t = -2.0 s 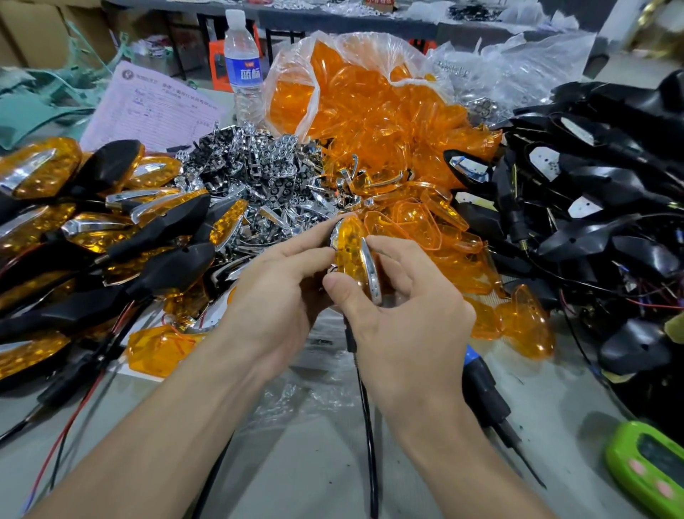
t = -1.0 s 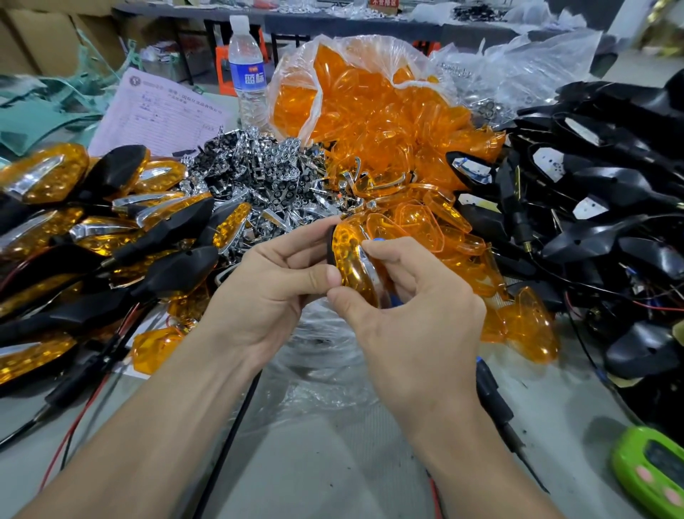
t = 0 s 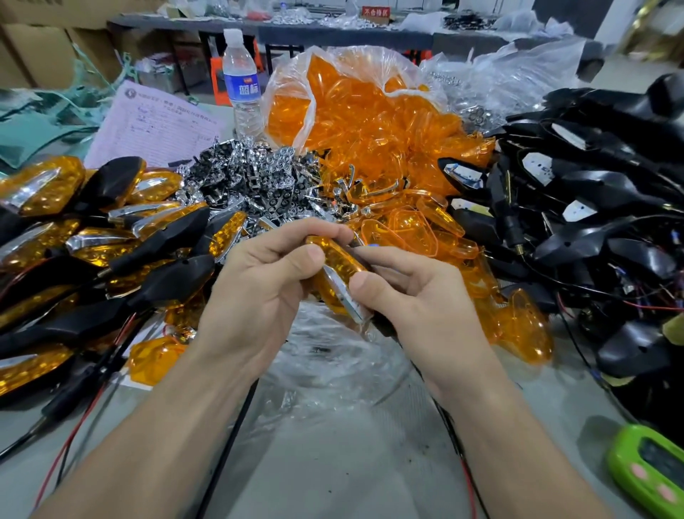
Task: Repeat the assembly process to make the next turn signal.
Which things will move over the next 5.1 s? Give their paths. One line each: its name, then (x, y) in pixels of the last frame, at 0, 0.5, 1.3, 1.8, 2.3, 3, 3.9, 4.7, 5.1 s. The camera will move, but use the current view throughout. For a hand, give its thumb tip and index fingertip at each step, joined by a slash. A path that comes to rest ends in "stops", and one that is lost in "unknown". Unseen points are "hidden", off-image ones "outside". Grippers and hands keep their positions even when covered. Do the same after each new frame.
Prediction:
amber and black turn signal: (340, 278) (344, 284) (354, 290) (369, 273) (378, 258) (362, 261) (382, 274) (385, 281) (390, 285)
left hand: (320, 252)/(339, 235) (321, 253)/(343, 246) (332, 244)/(364, 250) (352, 254)/(374, 239) (393, 280)/(376, 202) (374, 265)/(383, 227) (390, 298)/(389, 227) (390, 308)/(393, 240) (372, 322)/(369, 241)
right hand: (353, 280)/(345, 250) (351, 284)/(348, 248) (342, 300)/(345, 250) (372, 267)/(359, 244) (400, 243)/(355, 258) (376, 256)/(355, 269) (396, 254)/(383, 254) (382, 327)/(383, 246) (375, 340)/(395, 255)

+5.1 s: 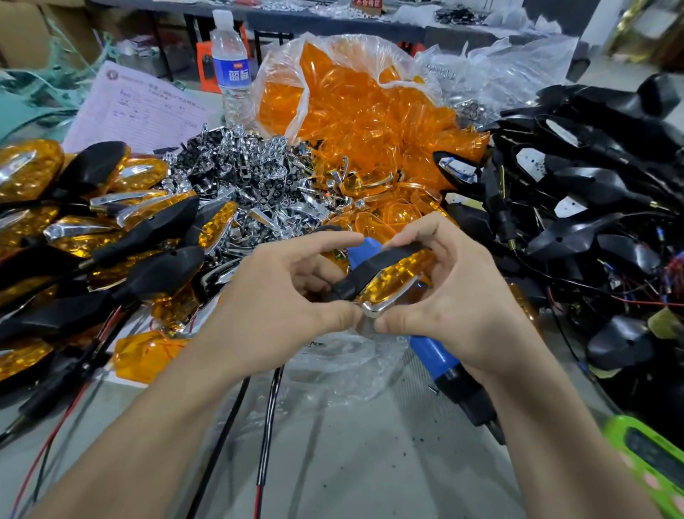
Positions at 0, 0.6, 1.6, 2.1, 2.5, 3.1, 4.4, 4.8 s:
amber and black turn signal: (387, 278) (423, 270) (351, 267) (346, 270) (357, 266) (355, 277) (182, 192) (244, 207)
left hand: (367, 316)/(365, 233) (312, 286)/(324, 286) (338, 258)/(369, 218) (338, 256)/(370, 245) (336, 237)/(363, 227) (342, 235)/(358, 237) (172, 173)/(228, 184) (225, 182)/(265, 193)
right hand: (371, 333)/(391, 248) (411, 303)/(393, 237) (335, 291)/(333, 240) (315, 280)/(332, 238) (333, 269)/(340, 230) (365, 257)/(347, 240) (325, 321)/(316, 323) (324, 367)/(315, 345)

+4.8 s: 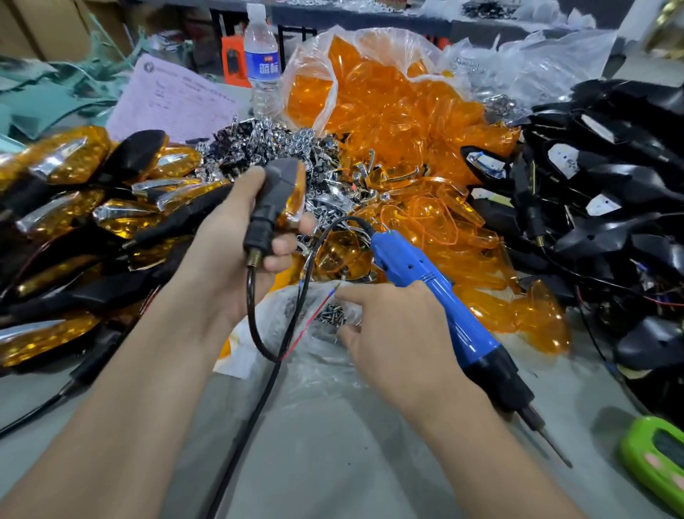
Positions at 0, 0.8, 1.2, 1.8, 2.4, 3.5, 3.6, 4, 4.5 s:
amber and black turn signal: (279, 195) (372, 249) (385, 263) (344, 224) (286, 213) (339, 260) (338, 259) (332, 255) (329, 254)
blue electric screwdriver: (456, 323) (456, 323) (456, 323) (450, 307) (583, 179) (567, 228) (573, 231) (559, 232) (563, 229)
left hand: (262, 169)/(299, 181) (391, 263)/(380, 237) (414, 288)/(397, 267) (334, 210)/(356, 235) (290, 194)/(298, 219) (364, 266)/(357, 251) (361, 264)/(356, 250) (352, 259)/(333, 270) (348, 256)/(337, 258)
right hand: (348, 353)/(341, 331) (416, 253)/(417, 239) (403, 257)/(406, 247) (420, 317)/(453, 298) (509, 222)/(538, 197) (502, 218)/(496, 231) (523, 211)/(517, 224) (521, 211)/(516, 218) (517, 214)/(515, 218)

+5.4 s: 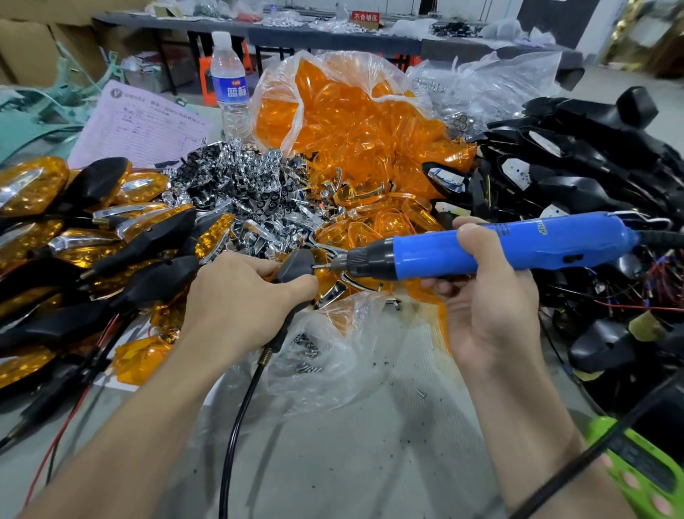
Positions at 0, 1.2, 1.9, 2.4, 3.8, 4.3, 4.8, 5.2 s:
amber and black turn signal: (295, 274) (285, 276) (201, 196) (178, 210) (195, 226) stops
blue electric screwdriver: (486, 249) (476, 250) (438, 265) (407, 329) (384, 352) stops
amber lens: hidden hidden hidden hidden hidden (313, 225) (246, 234) (269, 243)
left hand: (314, 278)/(306, 278) (308, 276)/(292, 287) (221, 206)/(222, 199) (200, 234)/(166, 188) (264, 251)/(286, 223) (318, 259)/(311, 185) (239, 211)/(250, 216) (270, 241)/(273, 219)
right hand: (458, 235)/(454, 227) (422, 262)/(433, 236) (452, 230)/(410, 239) (391, 247)/(386, 295) (320, 254)/(308, 245) (323, 241)/(303, 246) (293, 252)/(300, 242) (347, 217)/(323, 220)

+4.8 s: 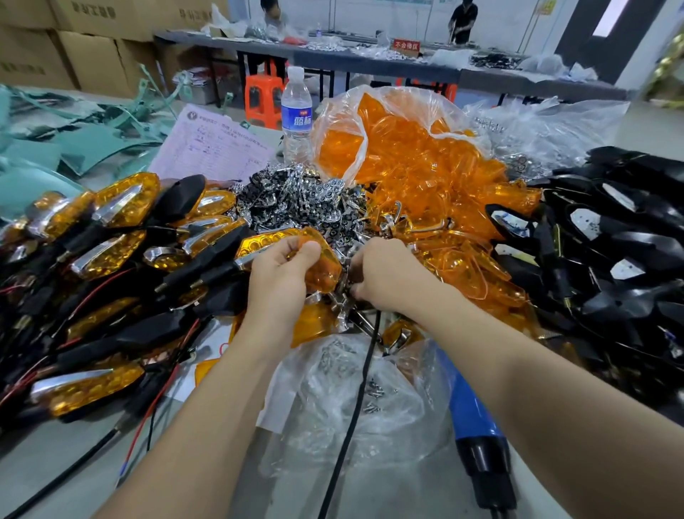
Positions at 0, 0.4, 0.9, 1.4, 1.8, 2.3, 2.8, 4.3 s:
amber lens: (320, 265) (341, 276) (383, 290) (396, 298) (393, 298) (392, 305) (373, 305) (412, 288)
chrome trim strip: hidden (398, 262) (408, 298) (407, 291) (413, 297) (405, 296) (387, 308) hidden
left hand: (314, 243)/(327, 249) (341, 275)/(347, 254) (385, 304)/(388, 278) (397, 289)/(401, 282) (395, 296)/(401, 280) (393, 294)/(402, 286) (382, 285)/(389, 292) (402, 287)/(389, 262)
right hand: (353, 282)/(358, 273) (419, 258)/(398, 261) (435, 301)/(414, 303) (425, 290)/(416, 324) (415, 313)/(419, 295) (415, 311)/(410, 291) (391, 328)/(396, 307) (407, 308)/(414, 322)

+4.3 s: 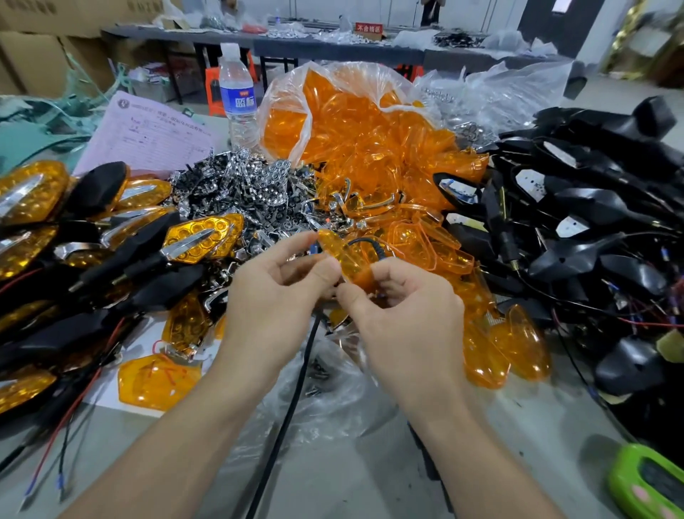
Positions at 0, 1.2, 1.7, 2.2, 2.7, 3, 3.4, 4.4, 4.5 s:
amber lens: (346, 260) (339, 290) (312, 294) (300, 304) (326, 311) (343, 328) (342, 333) stops
black housing with white LED board: (497, 212) (416, 190) (319, 259) (319, 275) (359, 287) (373, 283) (369, 294) (374, 304) (359, 300)
left hand: (336, 260)/(324, 236) (331, 263)/(346, 268) (315, 269)/(338, 261) (311, 289)/(342, 272) (340, 264)/(361, 275) (344, 292)/(364, 259) (360, 304)/(379, 251) (375, 309)/(401, 307) (361, 303)/(378, 314)
right hand: (342, 281)/(350, 296) (429, 217)/(427, 213) (351, 307)/(328, 265) (330, 307)/(315, 294) (364, 297)/(374, 261) (381, 284)/(388, 270) (372, 273)/(367, 267) (371, 290)/(370, 279) (366, 284)/(358, 272)

